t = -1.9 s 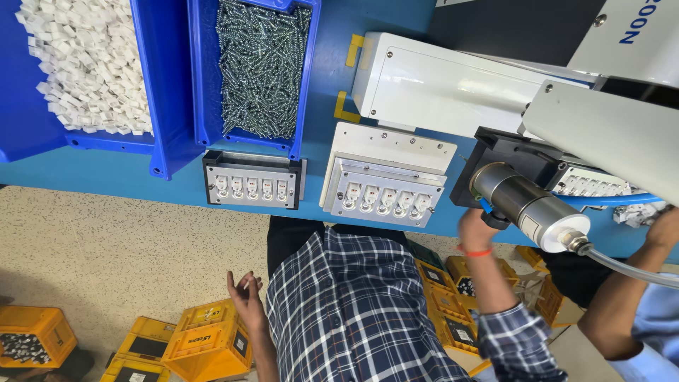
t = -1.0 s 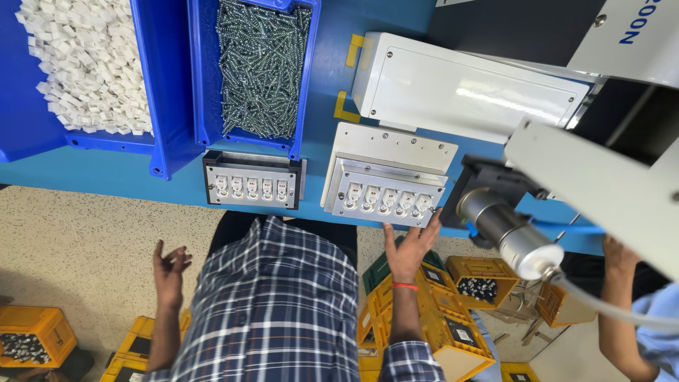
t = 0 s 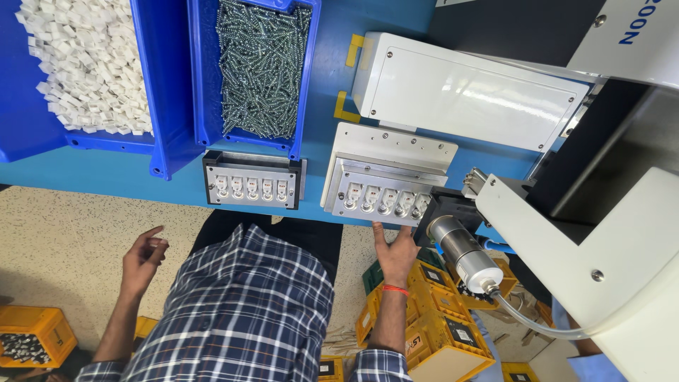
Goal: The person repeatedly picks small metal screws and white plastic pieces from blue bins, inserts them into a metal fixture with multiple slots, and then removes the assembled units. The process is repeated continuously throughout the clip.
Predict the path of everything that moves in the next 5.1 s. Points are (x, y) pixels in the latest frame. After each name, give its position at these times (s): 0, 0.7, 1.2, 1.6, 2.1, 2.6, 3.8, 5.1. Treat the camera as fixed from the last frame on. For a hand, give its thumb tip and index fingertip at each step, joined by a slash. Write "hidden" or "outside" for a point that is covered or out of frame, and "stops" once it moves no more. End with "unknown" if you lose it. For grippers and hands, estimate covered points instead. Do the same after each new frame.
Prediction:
handful of small metal screws: hidden hidden (240, 96) (244, 104) (231, 156) (227, 236) (244, 226) (237, 229)
left hand: (169, 238)/(165, 222) (286, 102)/(277, 72) (251, 99)/(244, 81) (224, 85)/(234, 90) (223, 141)/(234, 147) (211, 217)/(224, 230) (234, 214)/(229, 238) (235, 227)/(242, 237)
right hand: (375, 226)/(404, 224) (388, 228)/(410, 223) (392, 229)/(416, 223) (374, 230)/(395, 223) (297, 260)/(306, 243) (239, 245)/(246, 232) (251, 234)/(255, 228) (239, 240)/(243, 232)

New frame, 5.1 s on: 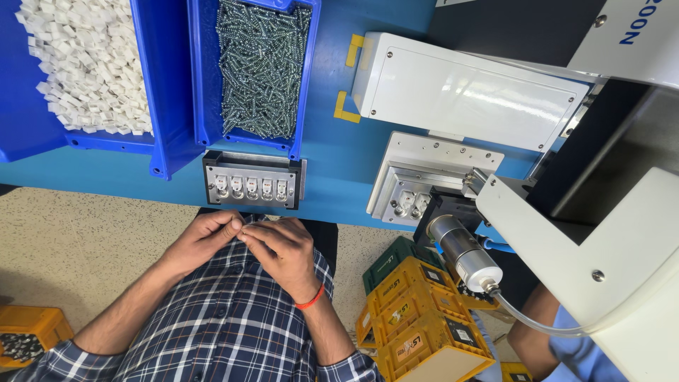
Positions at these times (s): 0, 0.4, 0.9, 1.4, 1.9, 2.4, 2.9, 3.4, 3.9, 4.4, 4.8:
handful of small metal screws: (240, 227) (223, 210) (223, 209) (226, 216) (221, 210) (198, 202) (204, 205) (217, 215) (190, 211) (183, 215) (178, 218)
left hand: (238, 225)/(244, 236) (223, 216)/(237, 214) (222, 215)/(234, 206) (228, 226)/(234, 214) (218, 210)/(227, 210) (193, 202)/(204, 207) (198, 205)/(210, 209) (216, 213)/(225, 218) (195, 217)/(205, 200) (201, 237)/(207, 201) (194, 230)/(204, 211)
right hand: (241, 239)/(246, 230) (268, 202)/(270, 196) (273, 203)/(272, 195) (239, 223)/(229, 210) (231, 231)/(231, 222) (249, 197)/(252, 194) (254, 200)/(253, 190) (221, 227)/(223, 221) (236, 197)/(236, 188) (199, 235)/(189, 222) (199, 231)/(198, 224)

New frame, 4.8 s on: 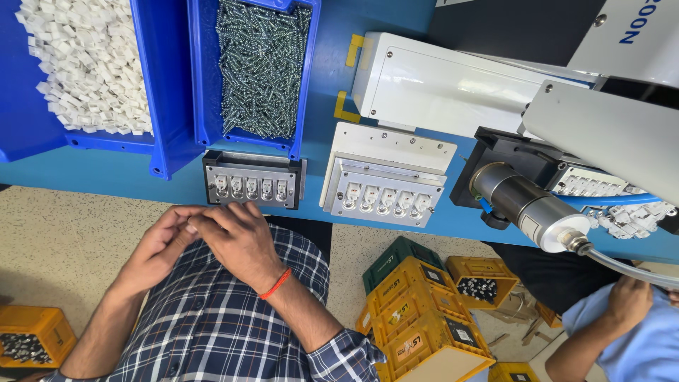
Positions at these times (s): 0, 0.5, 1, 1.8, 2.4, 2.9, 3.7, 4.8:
handful of white plastic pieces: hidden hidden hidden hidden (134, 74) (90, 74) (84, 141) (182, 219)
left hand: (193, 230)/(203, 211) (173, 223)/(175, 220) (133, 213)/(137, 212) (112, 119)/(72, 86) (141, 77)/(137, 78) (82, 54)/(91, 65) (76, 135)/(92, 144) (181, 226)/(194, 209)
right hand: (198, 231)/(197, 224) (200, 214)/(203, 205) (220, 204)/(221, 198) (230, 230)/(235, 222) (247, 236)/(253, 228) (248, 237)/(255, 228) (184, 259)/(196, 233) (286, 199)/(287, 192)

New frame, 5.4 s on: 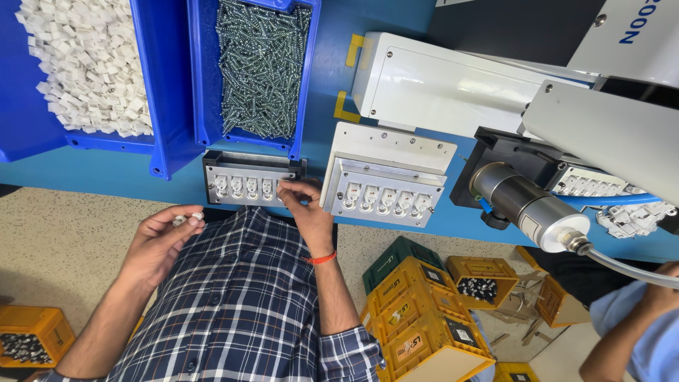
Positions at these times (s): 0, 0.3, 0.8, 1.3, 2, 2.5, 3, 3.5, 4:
handful of white plastic pieces: (189, 218) (214, 214) (216, 205) (200, 209) (207, 215) (208, 208) (194, 212) (204, 212) (189, 203)
left hand: (191, 222)/(198, 208) (213, 218)/(222, 206) (217, 209)/(235, 199) (199, 209)/(212, 203) (200, 215)/(211, 217) (208, 211)/(224, 202) (188, 205)/(204, 207) (201, 210)/(213, 197) (188, 204)/(202, 195)
right hand: (280, 191)/(282, 183) (270, 201)/(274, 187) (266, 200)/(264, 192) (267, 188)/(266, 184) (249, 198)/(248, 190) (255, 194)/(250, 188) (252, 186)/(248, 182) (213, 218)/(214, 212) (234, 190)/(231, 183)

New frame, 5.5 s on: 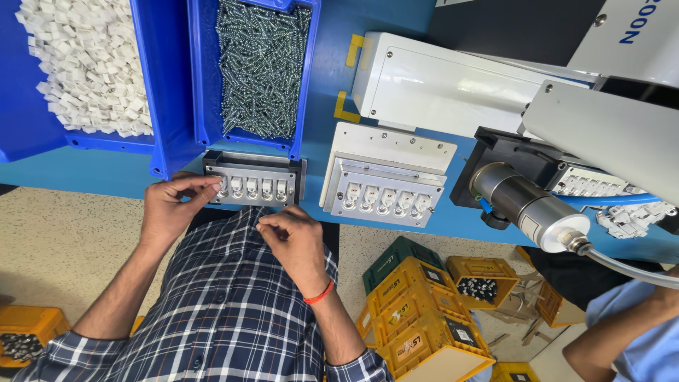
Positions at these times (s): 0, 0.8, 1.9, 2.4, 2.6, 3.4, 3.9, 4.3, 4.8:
metal five-slot fixture plate: (251, 187) (251, 187) (251, 187) (251, 187) (251, 187) (251, 187) (251, 187) (251, 188) (443, 229)
assembled white plastic unit: (281, 189) hidden (241, 316) (250, 371) (260, 328) (258, 225) (20, 184) hidden hidden
bunch of assembled white plastic units: hidden hidden hidden hidden (216, 190) (234, 191) (16, 182) hidden hidden
left hand: (217, 189)/(217, 179) (220, 185)/(220, 177) (261, 200)/(257, 175) (252, 199)/(250, 180) (207, 187)/(216, 181) (245, 198)/(244, 181) (36, 181)/(55, 166) (185, 192)/(175, 173) (363, 262)/(364, 237)
right hand: (259, 226)/(260, 220) (251, 218)/(257, 207) (251, 329)/(245, 299) outside/(253, 353) (279, 345)/(262, 308) (252, 233)/(264, 215) (114, 238)/(97, 222) (231, 196)/(226, 177) (438, 240)/(449, 222)

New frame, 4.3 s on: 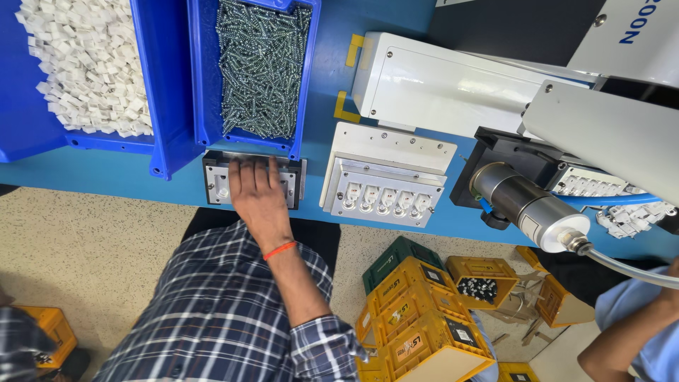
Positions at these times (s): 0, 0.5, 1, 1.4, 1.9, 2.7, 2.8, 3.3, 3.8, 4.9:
metal five-slot fixture plate: (251, 187) (443, 227) hidden hidden hidden hidden hidden hidden hidden hidden
metal five-slot fixture plate: (387, 198) (387, 198) (407, 219) (242, 234) (253, 188) stops
metal five-slot fixture plate: (594, 185) (594, 185) (594, 185) (502, 203) (398, 225) (388, 198) stops
left hand: (185, 192)/(174, 173) (363, 261)/(365, 236) (405, 219)/(424, 193) (255, 255)/(257, 213) (258, 212)/(269, 169) (303, 233)/(293, 206) (302, 237)/(290, 212) (279, 225)/(274, 206) (279, 105)/(281, 81) (238, 137)/(247, 113)
right hand: (231, 196)/(225, 176) (438, 238)/(449, 220) (591, 211)/(611, 192) (575, 225)/(589, 209) (394, 245)/(400, 200) (495, 181)/(523, 169) (528, 169)/(550, 161) (569, 154)/(571, 150) (380, 243)/(381, 233) (288, 259)/(297, 242)

